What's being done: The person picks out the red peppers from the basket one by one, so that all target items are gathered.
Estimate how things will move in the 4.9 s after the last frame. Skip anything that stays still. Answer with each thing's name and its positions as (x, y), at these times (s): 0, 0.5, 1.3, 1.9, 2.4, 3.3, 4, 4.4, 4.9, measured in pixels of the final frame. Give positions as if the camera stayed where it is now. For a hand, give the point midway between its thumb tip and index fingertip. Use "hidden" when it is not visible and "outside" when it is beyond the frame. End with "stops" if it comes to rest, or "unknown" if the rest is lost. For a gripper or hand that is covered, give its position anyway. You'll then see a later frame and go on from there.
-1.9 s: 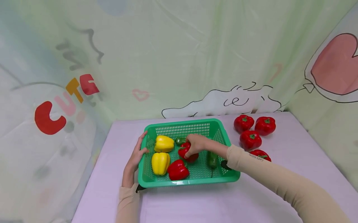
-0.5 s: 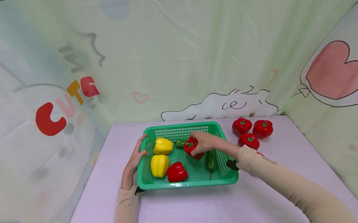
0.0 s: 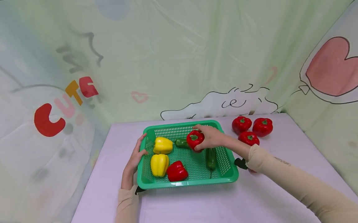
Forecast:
red bell pepper: (195, 141) (204, 133) (221, 128) (240, 123) (257, 122) (272, 132) (272, 139) stops
right hand: (202, 138) (209, 133) (228, 126) (247, 121) (263, 119) (279, 130) (279, 138) stops

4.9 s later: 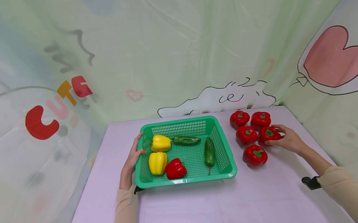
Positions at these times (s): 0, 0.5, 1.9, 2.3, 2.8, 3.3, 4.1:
right hand: (277, 134) (276, 132) (250, 121) (233, 120) (214, 126) (198, 140) (185, 161)

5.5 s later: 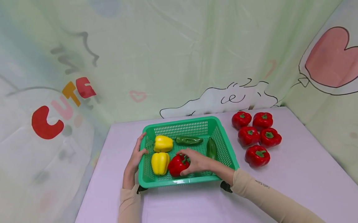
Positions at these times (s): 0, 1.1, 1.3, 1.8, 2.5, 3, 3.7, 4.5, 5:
red bell pepper: (179, 165) (181, 165) (181, 163) (186, 160) (194, 158) (202, 156) (212, 152) (225, 144) (229, 144)
right hand: (187, 164) (186, 164) (186, 163) (190, 160) (198, 159) (207, 157) (218, 152) (235, 143) (241, 142)

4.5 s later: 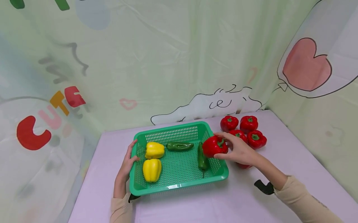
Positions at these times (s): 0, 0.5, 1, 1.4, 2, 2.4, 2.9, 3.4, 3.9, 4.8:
red bell pepper: (215, 147) (218, 146) (221, 145) (226, 144) (237, 142) (245, 142) (255, 141) (267, 142) (270, 147) (267, 153)
right hand: (223, 145) (229, 144) (232, 144) (236, 142) (245, 138) (252, 138) (260, 137) (272, 138) (275, 142) (272, 149)

